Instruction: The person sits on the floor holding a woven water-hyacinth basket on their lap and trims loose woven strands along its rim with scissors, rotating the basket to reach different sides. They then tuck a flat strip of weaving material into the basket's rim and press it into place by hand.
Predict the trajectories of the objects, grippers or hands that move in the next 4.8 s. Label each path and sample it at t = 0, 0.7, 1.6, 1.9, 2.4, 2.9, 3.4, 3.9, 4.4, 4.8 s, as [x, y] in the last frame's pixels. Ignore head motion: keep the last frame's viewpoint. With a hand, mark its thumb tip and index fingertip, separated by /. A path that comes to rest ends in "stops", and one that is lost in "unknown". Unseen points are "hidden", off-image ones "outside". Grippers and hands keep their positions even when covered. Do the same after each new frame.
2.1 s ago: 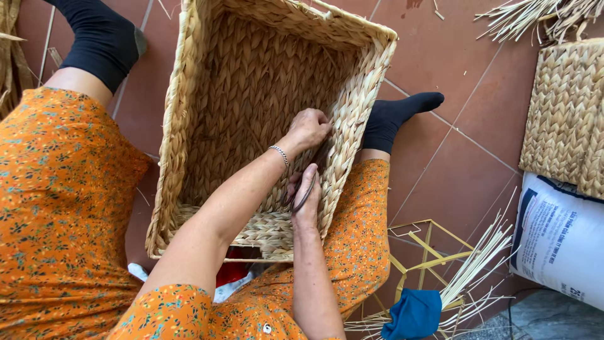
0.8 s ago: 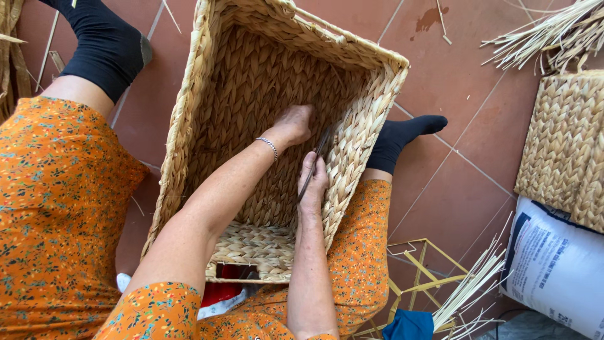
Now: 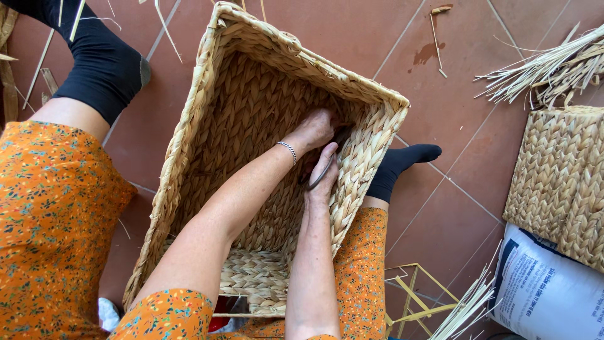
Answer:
rectangular woven water-hyacinth basket: [267, 162] [265, 163] [260, 190] [258, 188] [251, 202] [229, 201] [225, 186] [221, 192] [224, 192] [226, 192]
dark metal scissors: [330, 159] [321, 155] [399, 86] [387, 91] [449, 210] [361, 275] [359, 261] [357, 303] [329, 294] [325, 295]
left hand: [337, 125]/[335, 121] [313, 127]/[319, 116] [141, 304]/[111, 275] [152, 293]/[154, 279] [47, 201]/[39, 169] [39, 110]/[47, 88] [285, 240]/[288, 239] [310, 267]/[308, 263] [305, 263]/[301, 259] [306, 262]/[303, 259]
right hand: [335, 144]/[325, 140] [326, 145]/[310, 156] [385, 98]/[409, 77] [369, 103]/[388, 79] [433, 205]/[442, 197] [353, 277]/[358, 257] [350, 278]/[353, 246] [349, 326]/[361, 284] [324, 318]/[339, 284] [317, 313]/[338, 292]

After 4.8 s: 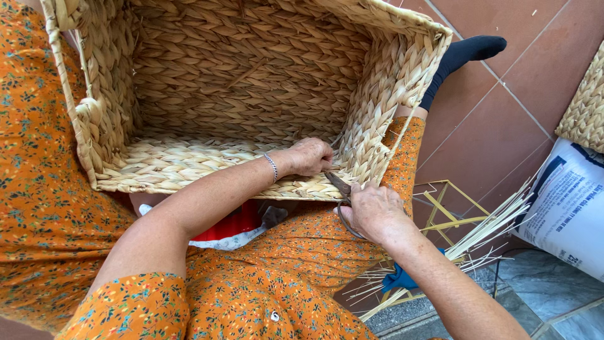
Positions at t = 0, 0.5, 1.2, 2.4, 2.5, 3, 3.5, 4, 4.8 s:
dark metal scissors: [347, 195] [344, 195] [336, 201] [325, 202] [326, 203] [326, 203] [371, 136] [357, 125] [363, 121]
left hand: [327, 168]/[324, 166] [329, 161]/[327, 160] [288, 159]/[286, 156] [300, 179]/[298, 176] [299, 178]/[297, 176] [293, 161]/[295, 160] [326, 155]/[326, 152] [325, 139]/[326, 139] [317, 128]/[316, 128]
right hand: [339, 209]/[360, 193] [339, 207]/[356, 201] [327, 232]/[340, 184] [323, 221]/[331, 191] [320, 226]/[330, 188] [321, 222]/[334, 190] [379, 154]/[373, 130] [355, 139]/[359, 133] [370, 136]/[366, 120]

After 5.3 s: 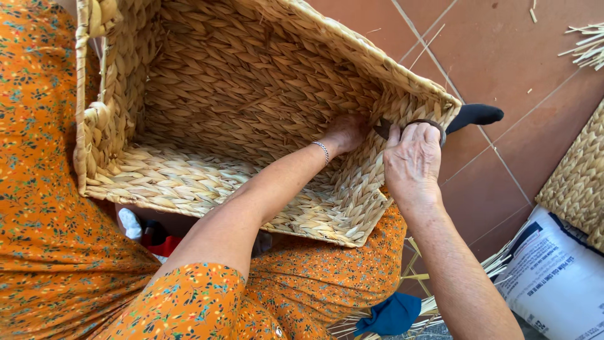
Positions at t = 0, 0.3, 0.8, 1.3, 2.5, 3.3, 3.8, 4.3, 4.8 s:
rectangular woven water-hyacinth basket: [255, 118] [258, 117] [265, 105] [266, 99] [263, 111] [271, 139] [271, 133] [258, 135] [253, 131]
dark metal scissors: [396, 132] [389, 121] [384, 118] [340, 149] [318, 95] [372, 252] [376, 246] [376, 247] [365, 237]
left hand: [372, 122]/[368, 122] [366, 118]/[367, 119] [364, 109]/[365, 110] [292, 79]/[295, 74] [281, 80]/[276, 94] [188, 224]/[193, 195] [189, 215]/[193, 210] [229, 235]/[246, 207] [281, 255]/[300, 211]
right hand: [405, 148]/[402, 122] [393, 141]/[396, 118] [382, 144]/[386, 143] [332, 166]/[351, 136] [307, 108]/[309, 88] [365, 260]/[366, 238] [367, 254]/[371, 235] [360, 256]/[376, 232] [351, 249]/[374, 226]

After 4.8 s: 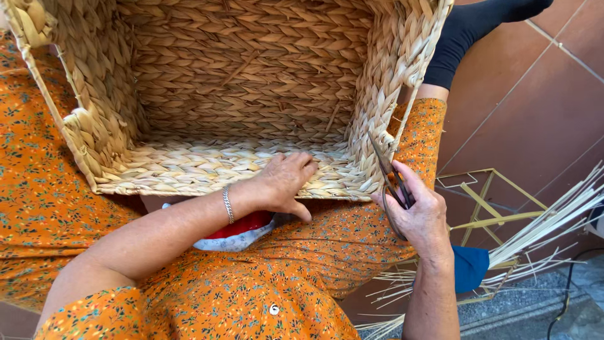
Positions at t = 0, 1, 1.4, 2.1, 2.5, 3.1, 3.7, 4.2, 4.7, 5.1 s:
rectangular woven water-hyacinth basket: [241, 90] [245, 77] [239, 74] [234, 53] [230, 57] [229, 58] [226, 57] [229, 76] [220, 74] [221, 145]
dark metal scissors: [390, 178] [385, 169] [394, 165] [433, 114] [433, 92] [433, 95] [426, 85] [462, 168] [452, 220] [441, 211]
left hand: [303, 214]/[315, 166] [284, 195]/[292, 166] [284, 190]/[276, 180] [411, 43]/[408, 37] [408, 38]/[403, 42] [408, 41]/[407, 54] [400, 54]/[400, 62] [300, 172]/[289, 160] [294, 176]/[296, 171] [320, 203]/[319, 169]
right hand: [375, 194]/[398, 163] [374, 181]/[393, 153] [380, 176]/[397, 150] [448, 114]/[415, 112] [443, 77]/[413, 104] [450, 75]/[411, 107] [443, 63]/[406, 98] [459, 161]/[441, 153] [448, 213]/[438, 199] [421, 216]/[430, 189]

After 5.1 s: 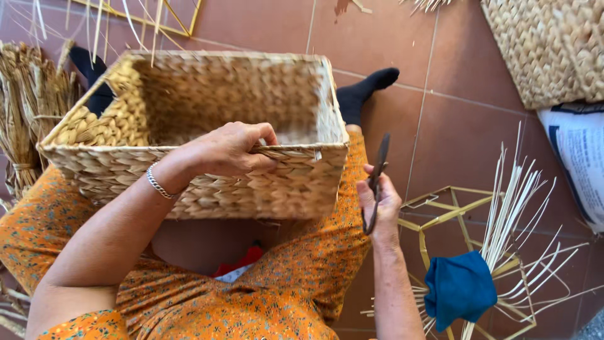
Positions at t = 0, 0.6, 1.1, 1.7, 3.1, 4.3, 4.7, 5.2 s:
rectangular woven water-hyacinth basket: [203, 132] [205, 140] [205, 142] [204, 144] [201, 142] [240, 91] [241, 76] [230, 122]
dark metal scissors: [376, 179] [369, 174] [363, 169] [361, 170] [355, 170] [375, 161] [377, 136] [360, 104]
left hand: [270, 166]/[268, 151] [298, 129]/[294, 127] [297, 137]/[293, 135] [296, 137]/[292, 135] [323, 138]/[324, 132] [138, 116]/[114, 92] [122, 77]/[114, 76] [128, 104]/[119, 97]
right hand: [360, 184]/[364, 170] [342, 192]/[379, 157] [351, 184]/[372, 147] [347, 183]/[369, 149] [345, 185]/[366, 148] [374, 159]/[367, 152] [387, 131]/[376, 125] [367, 96]/[355, 96]

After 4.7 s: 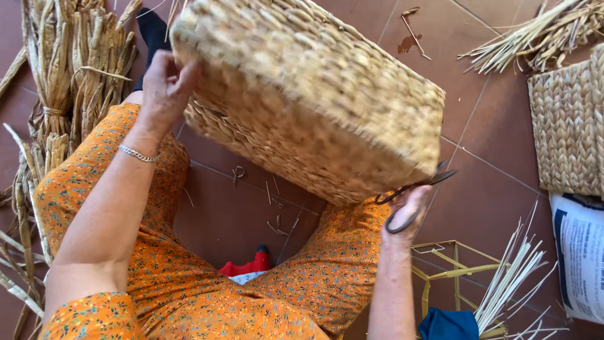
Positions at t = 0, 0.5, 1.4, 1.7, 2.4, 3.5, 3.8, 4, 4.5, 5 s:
rectangular woven water-hyacinth basket: [310, 99] [277, 133] [276, 139] [258, 142] [265, 141] [231, 115] [302, 118] [332, 135] [258, 181] [252, 187]
dark metal scissors: [415, 189] [402, 151] [400, 168] [433, 150] [411, 149] [373, 161] [415, 175] [436, 209] [381, 236] [368, 234]
left hand: [198, 67]/[186, 62] [186, 88]/[177, 78] [173, 115]/[181, 121] [86, 81]/[135, 80] [126, 90]/[147, 96] [275, 155]/[284, 125] [278, 158]/[294, 129] [227, 133]/[218, 72] [136, 222]/[146, 160] [121, 214]/[121, 168]
right hand: [429, 189]/[415, 177] [413, 147]/[398, 141] [403, 161]/[388, 158] [441, 153]/[413, 143] [410, 144]/[399, 138] [366, 154]/[365, 153] [389, 185]/[382, 169] [422, 216]/[413, 190] [375, 251]/[371, 224] [354, 239]/[358, 217]

